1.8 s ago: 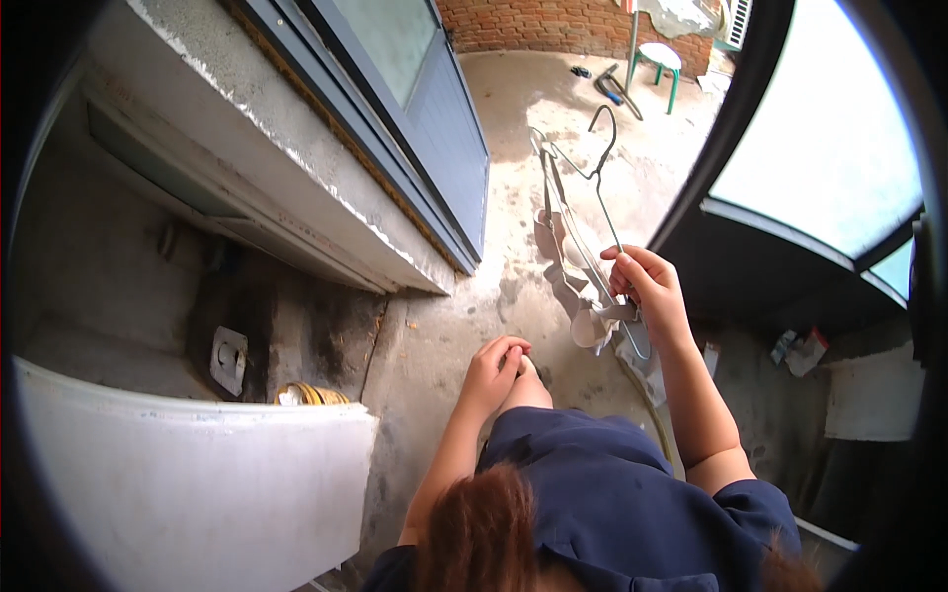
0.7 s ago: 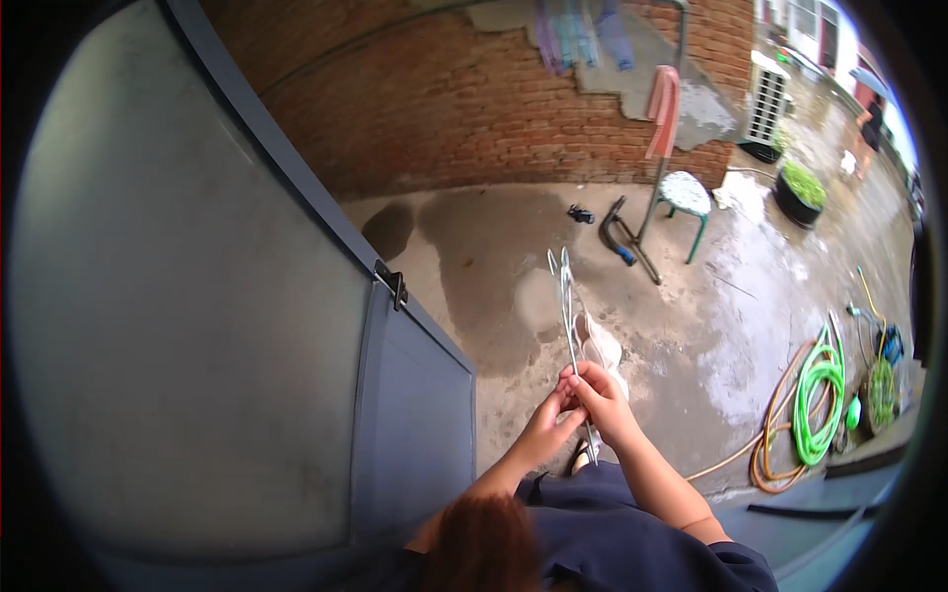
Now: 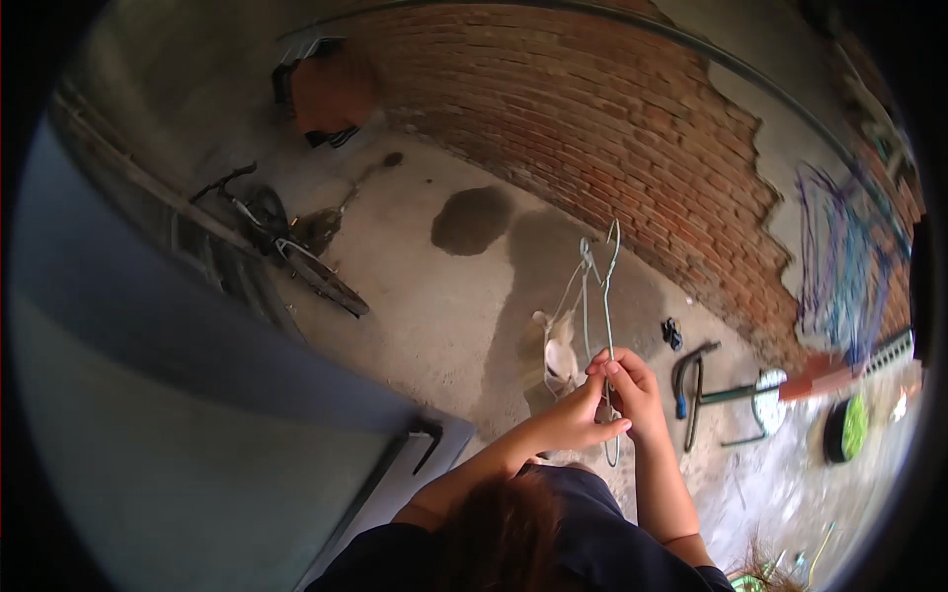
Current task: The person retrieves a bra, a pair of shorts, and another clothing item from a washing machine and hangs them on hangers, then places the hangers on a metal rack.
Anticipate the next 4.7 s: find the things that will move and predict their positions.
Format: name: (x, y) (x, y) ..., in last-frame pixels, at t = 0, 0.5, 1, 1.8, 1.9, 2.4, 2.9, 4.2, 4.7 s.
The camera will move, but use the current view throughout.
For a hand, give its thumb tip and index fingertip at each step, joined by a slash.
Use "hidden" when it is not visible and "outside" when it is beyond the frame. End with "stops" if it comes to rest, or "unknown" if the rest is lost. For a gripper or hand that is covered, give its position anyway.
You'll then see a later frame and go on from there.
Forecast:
pale green hanger with white bra: (587, 329) (493, 151) (377, 119) (322, 61) (324, 56) (326, 60) stops
black top on light blue hanger: hidden (281, 81) (281, 81) (281, 81) (281, 81) (281, 81) (306, 85) (274, 77) (274, 77)
left hand: (622, 427)/(610, 359) (508, 217)/(518, 186) (385, 164)/(370, 152) (312, 100)/(308, 100) (307, 89)/(307, 89) (276, 73)/(278, 75) (299, 58)/(302, 64) (302, 47)/(304, 52) (294, 47)/(295, 51)
right hand: (609, 364)/(598, 363) (490, 180)/(483, 184) (381, 135)/(379, 138) (317, 71)/(315, 70) (319, 60)/(317, 60) stops

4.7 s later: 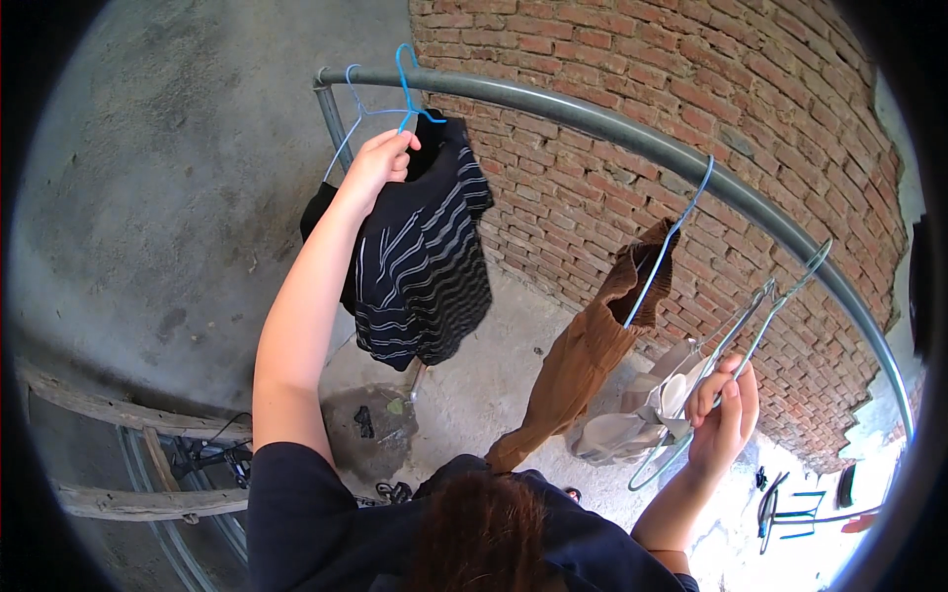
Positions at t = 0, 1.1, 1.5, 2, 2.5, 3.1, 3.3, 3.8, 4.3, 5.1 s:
pale green hanger with white bra: (696, 377) (688, 387) (668, 371) (572, 301) (489, 263) (542, 247) (599, 267) hidden hidden hidden
dark striped shirt on blue hanger: (419, 252) (377, 217) (377, 217) (377, 217) (377, 217) (377, 217) (377, 217) hidden hidden hidden
brown shorts on light blue hanger: (592, 348) (591, 347) (530, 296) (444, 250) (435, 274) (510, 236) (510, 236) hidden hidden hidden
left hand: (409, 134)/(413, 150) (608, 295)/(603, 292) (498, 213)/(494, 220) (434, 192)/(430, 201) (428, 202)/(426, 202) (365, 231)/(358, 200) (557, 380)/(574, 352) (757, 541)/(754, 541) (797, 550)/(796, 547) (840, 504)/(837, 505)
right hand: (735, 378)/(725, 364) (719, 386)/(707, 369) (682, 370)/(674, 354) (561, 271)/(549, 260) (475, 222)/(465, 214) (449, 249)/(470, 219) (580, 354)/(596, 311) (743, 589)/(745, 582) outside/(797, 589) unknown

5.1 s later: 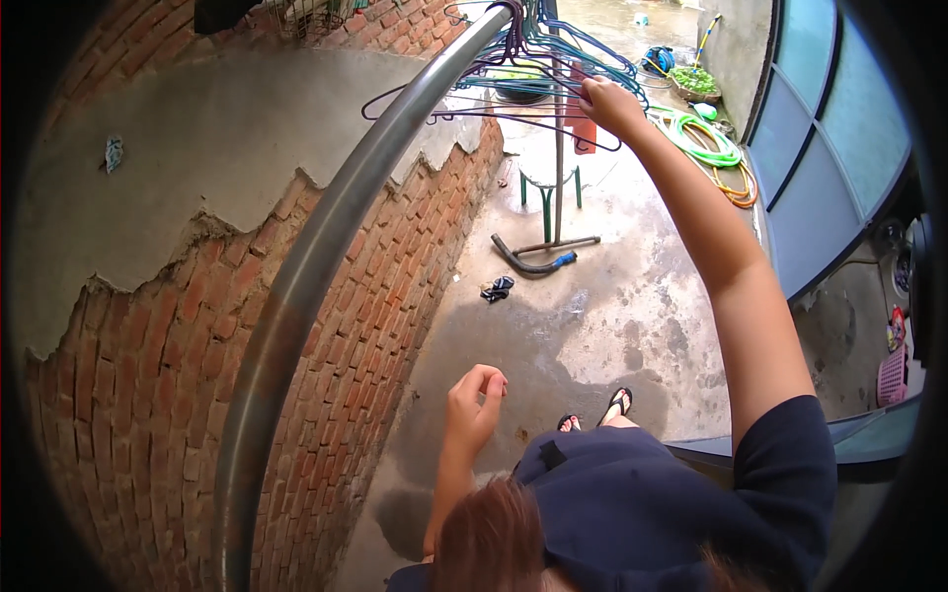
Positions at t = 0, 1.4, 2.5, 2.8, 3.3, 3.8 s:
purple hanger: (492, 92) (721, 269) (875, 309) (888, 338) (910, 299) hidden
left hand: (498, 379)/(499, 384) (701, 298)/(705, 309) (869, 294)/(866, 301) (885, 321)/(882, 327) (908, 287)/(907, 293) unknown
right hand: (578, 101)/(588, 97) (785, 289)/(775, 291) (872, 348)/(869, 343) (872, 343)/(871, 349) (905, 304)/(898, 295) unknown

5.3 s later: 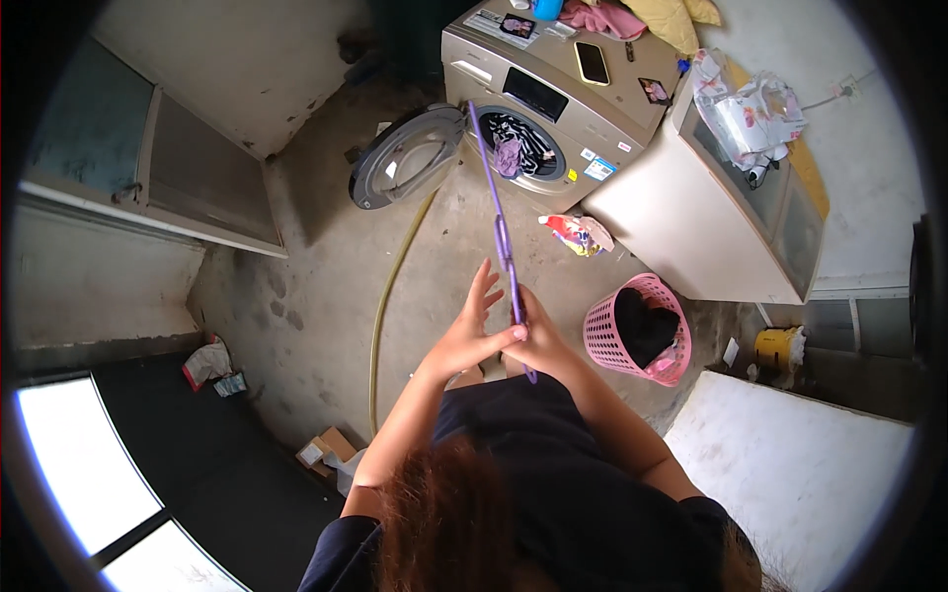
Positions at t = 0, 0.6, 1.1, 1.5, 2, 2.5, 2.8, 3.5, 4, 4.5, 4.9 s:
purple hanger: (502, 244) (452, 160) (479, 190) (487, 193) (480, 180) (477, 182) (478, 183) (478, 179) (488, 176) stops
lilac garment: (508, 157) (508, 157) (508, 157) (513, 153) (509, 157) (556, 107) (556, 115) (557, 139) stops
black and white zebra-print garment: (526, 144) (526, 144) (526, 144) (526, 144) (523, 135) (548, 98) (597, 135) (586, 135) stops
navy blue shorts: hidden hidden hidden (544, 112) (544, 112) (544, 112) (544, 112) (544, 105) (516, 132) (503, 147) (536, 158)
left hand: (523, 333)/(485, 265) (468, 219)/(459, 176) (463, 222)/(483, 201) (469, 220)/(491, 203) (469, 210)/(483, 190) (466, 211)/(480, 191) (466, 211)/(480, 193) (470, 205)/(483, 188) (486, 191)/(494, 182) stops
right hand: (490, 335)/(506, 288) (510, 221)/(502, 198) (504, 180)/(501, 156) (510, 167)/(506, 162) (521, 151)/(510, 125) (574, 96)/(584, 95) (583, 136)/(598, 132) (572, 82)/(578, 80) (559, 133)/(556, 126) (533, 160)/(535, 159) (569, 186)/(572, 177)

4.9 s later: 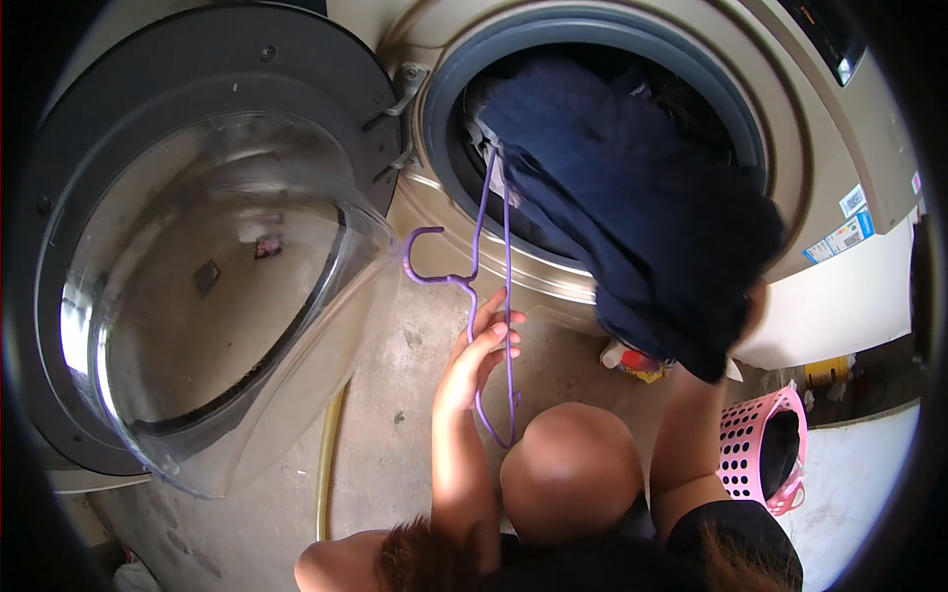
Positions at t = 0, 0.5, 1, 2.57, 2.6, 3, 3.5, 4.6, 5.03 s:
purple hanger: (490, 289) (487, 286) (515, 551) hidden hidden hidden hidden hidden hidden
navy blue shorts: (644, 207) (699, 291) (756, 334) hidden hidden hidden hidden hidden hidden
left hand: (498, 328)/(502, 296) (505, 361)/(491, 320) (492, 525)/(549, 549) unknown
right hand: (720, 271)/(705, 245) (705, 283)/(663, 255) (868, 277)/(794, 280) unknown

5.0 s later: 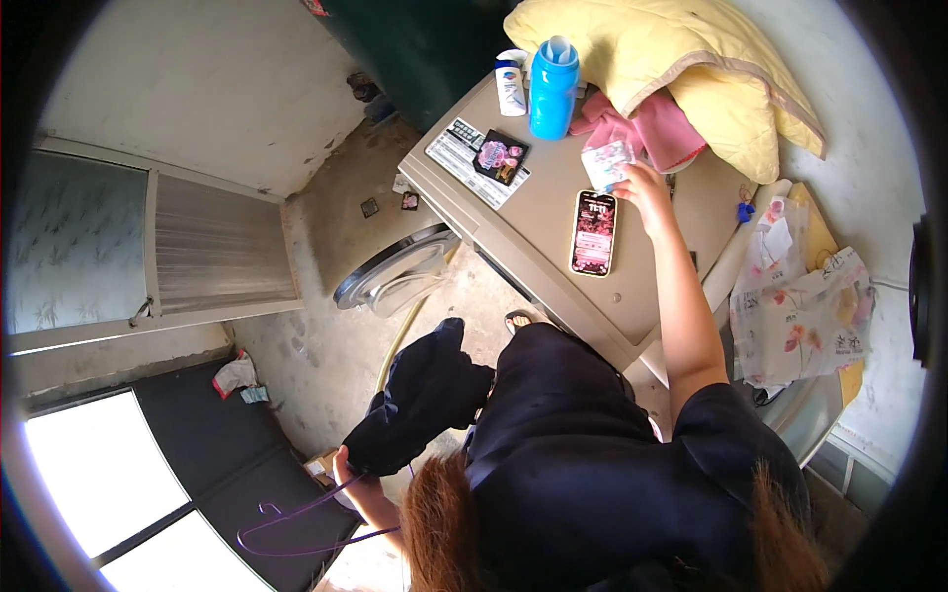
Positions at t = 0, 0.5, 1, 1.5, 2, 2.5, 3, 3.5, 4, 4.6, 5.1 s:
purple hanger: (333, 521) (333, 518) (352, 518) (324, 550) (325, 569) (328, 572) (316, 524) (312, 532) (251, 381) (264, 332) (237, 379)
navy blue shorts: (419, 397) (422, 388) (406, 407) (354, 415) (367, 453) (327, 467) (321, 443) (314, 462) (327, 450) (337, 450) (346, 434)
small white packet: (607, 164) (669, 121) hidden hidden hidden hidden hidden hidden hidden hidden hidden
left hand: (342, 447)/(353, 439) (337, 431)/(352, 422) (332, 448)/(349, 434) (309, 468)/(322, 455) (321, 490)/(320, 475) (300, 517)/(304, 507) (290, 474)/(293, 465) (291, 478)/(299, 482) (300, 474)/(309, 468) (324, 473)/(344, 468) (365, 452)/(326, 445)
right hand: (624, 164)/(618, 162) (674, 133)/(674, 131) (645, 147)/(644, 135) (408, 419)/(383, 381) (370, 427)/(359, 405) (328, 413)/(321, 396) (349, 357)/(338, 325) (392, 498)/(328, 466) (355, 450)/(346, 447) (359, 412)/(344, 406) (341, 440)/(327, 435)

